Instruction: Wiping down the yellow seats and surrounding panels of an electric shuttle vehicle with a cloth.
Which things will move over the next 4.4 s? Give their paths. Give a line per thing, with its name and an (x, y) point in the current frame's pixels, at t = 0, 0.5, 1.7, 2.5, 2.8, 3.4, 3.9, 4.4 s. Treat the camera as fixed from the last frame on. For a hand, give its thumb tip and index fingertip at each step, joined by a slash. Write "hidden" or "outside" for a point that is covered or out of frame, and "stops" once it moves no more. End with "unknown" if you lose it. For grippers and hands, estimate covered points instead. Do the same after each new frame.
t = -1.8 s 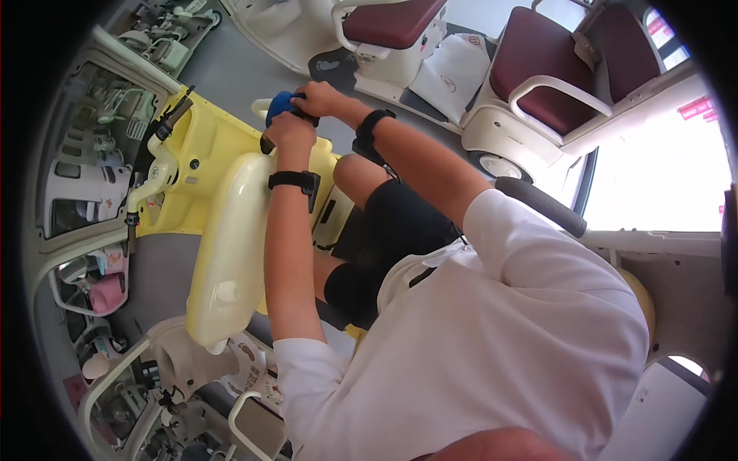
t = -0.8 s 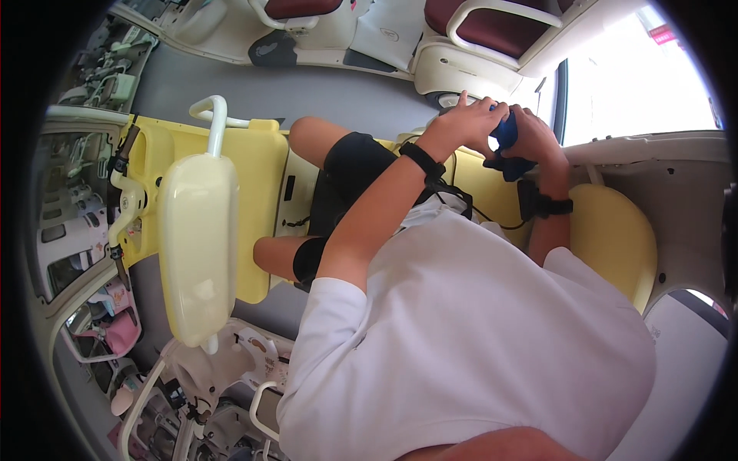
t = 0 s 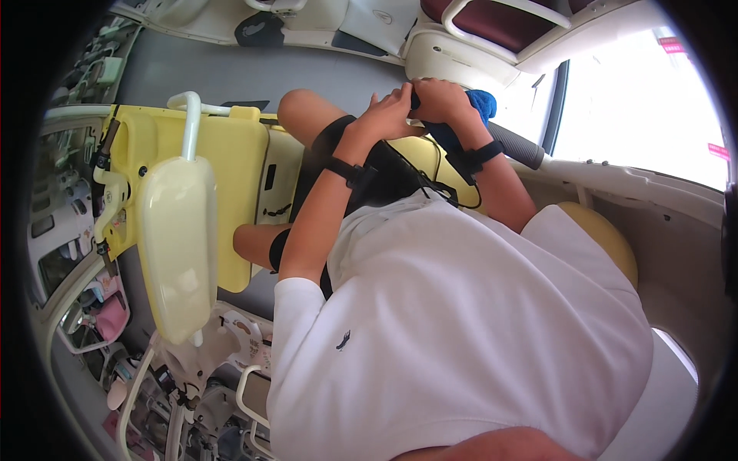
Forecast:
blue cleaning cloth: (473, 111) (521, 153) (490, 135) (484, 134) (471, 128) (456, 121) (445, 121) (466, 118)
left hand: (424, 133)/(408, 87) (505, 154)/(499, 111) (462, 130)/(460, 96) (452, 115)/(467, 100) (438, 96)/(448, 88) (431, 98)/(431, 91) (413, 86)/(414, 82) (459, 100)/(449, 87)
right hand: (416, 115)/(414, 93) (499, 142)/(506, 122) (443, 98)/(460, 89) (467, 109)/(478, 98) (454, 112)/(453, 96) (461, 109)/(458, 90) (438, 95)/(448, 87) (467, 95)/(471, 84)

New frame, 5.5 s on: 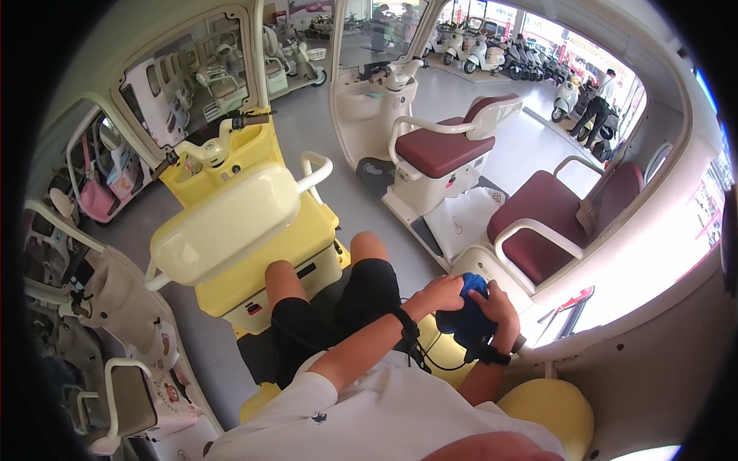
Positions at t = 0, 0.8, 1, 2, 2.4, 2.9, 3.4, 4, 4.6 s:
blue cleaning cloth: (468, 311) (458, 312) (430, 314) (470, 309) (484, 307) (460, 313) (455, 319) (453, 313) (451, 306)
left hand: (455, 300)/(458, 286) (448, 298)/(457, 275) (431, 298)/(434, 283) (468, 290)/(474, 279) (466, 303)/(480, 290) (454, 297)/(456, 288) (451, 305)/(455, 294) (428, 319)/(426, 312) (441, 301)/(449, 295)
right hand: (469, 295)/(486, 289) (455, 289)/(474, 279) (443, 291)/(455, 281) (485, 280)/(482, 270) (494, 287)/(495, 286) (471, 281)/(475, 283) (463, 279)/(468, 281) (428, 292)/(431, 290) (459, 284)/(455, 270)

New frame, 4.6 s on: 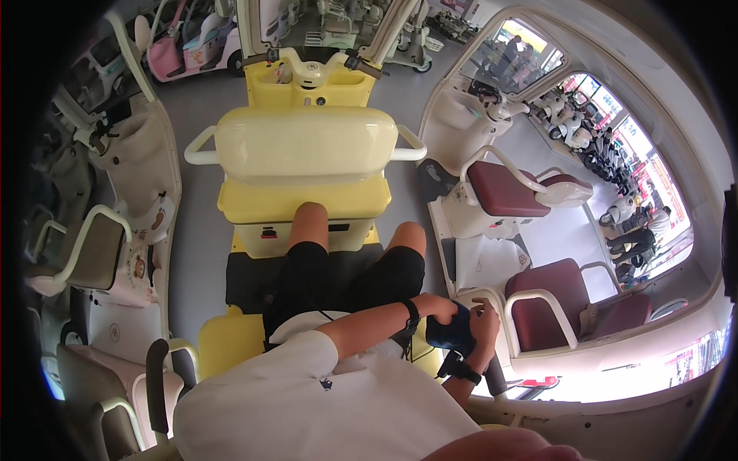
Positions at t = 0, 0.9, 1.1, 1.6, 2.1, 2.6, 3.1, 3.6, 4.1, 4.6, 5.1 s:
blue cleaning cloth: (452, 328) (451, 324) (453, 322) (356, 150) (320, 145) (356, 139) (374, 148) (382, 166) (412, 148) (411, 151) (411, 154)
left hand: (446, 320)/(453, 318) (446, 312)/(453, 312) (452, 309)/(458, 309) (319, 104)/(335, 88) (314, 108)/(331, 93) (353, 106)/(350, 88) (390, 116)/(394, 100) (401, 141)/(413, 126) (398, 170)/(404, 156) (408, 152)/(408, 143) (412, 164)/(418, 148)
right hand: (471, 314)/(474, 300) (471, 314)/(477, 318) (477, 312)/(480, 315) (348, 156)/(371, 131) (332, 126)/(337, 110) (375, 123)/(383, 119) (387, 156)/(392, 150) (387, 169)/(394, 159) (404, 164)/(408, 142) (400, 164)/(397, 141) (410, 170)/(414, 147)

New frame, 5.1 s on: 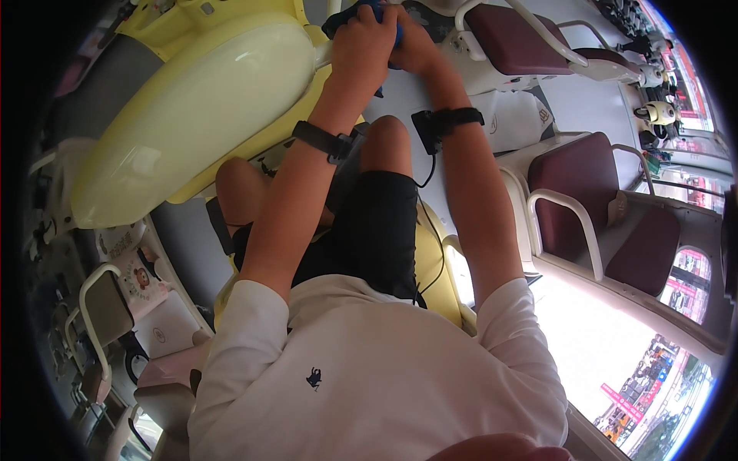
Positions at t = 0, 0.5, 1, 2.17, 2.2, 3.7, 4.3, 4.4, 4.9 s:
blue cleaning cloth: (367, 25) (352, 27) (353, 7) (292, 79) (298, 78) (267, 102) (281, 73) (301, 68) (261, 67)
left hand: (373, 42)/(376, 14) (380, 40)/(379, 8) (410, 46)/(403, 24) (283, 72)/(276, 65) (276, 77)/(270, 68) (256, 75)/(245, 59) (281, 76)/(275, 57) (289, 77)/(286, 58) (257, 85)/(252, 68)
right hand: (371, 49)/(371, 12) (361, 17)/(356, 4) (357, 54)/(355, 44) (314, 98)/(310, 86) (307, 103)/(303, 90) (274, 71)/(283, 44) (308, 71)/(308, 50) (328, 65)/(326, 43) (276, 104)/(268, 92)

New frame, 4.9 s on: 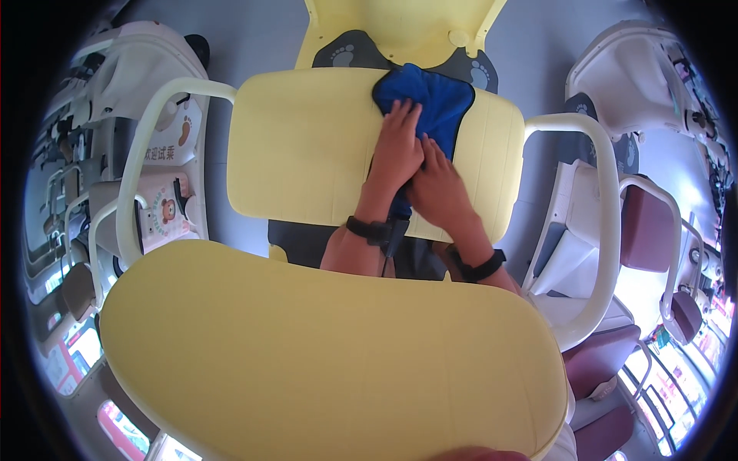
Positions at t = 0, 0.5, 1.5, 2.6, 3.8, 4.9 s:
blue cleaning cloth: (427, 115) (368, 121) (359, 118) (434, 133) (425, 163) (447, 139)
left hand: (409, 135)/(414, 105) (330, 127)/(307, 104) (344, 111)/(317, 86) (422, 165)/(409, 147) (379, 192)/(374, 173) (408, 203)/(409, 185)
right hand: (419, 182)/(417, 156) (384, 178)/(382, 146) (379, 172)/(372, 141) (491, 140)/(490, 137) (461, 189)/(464, 174) (468, 205)/(474, 185)

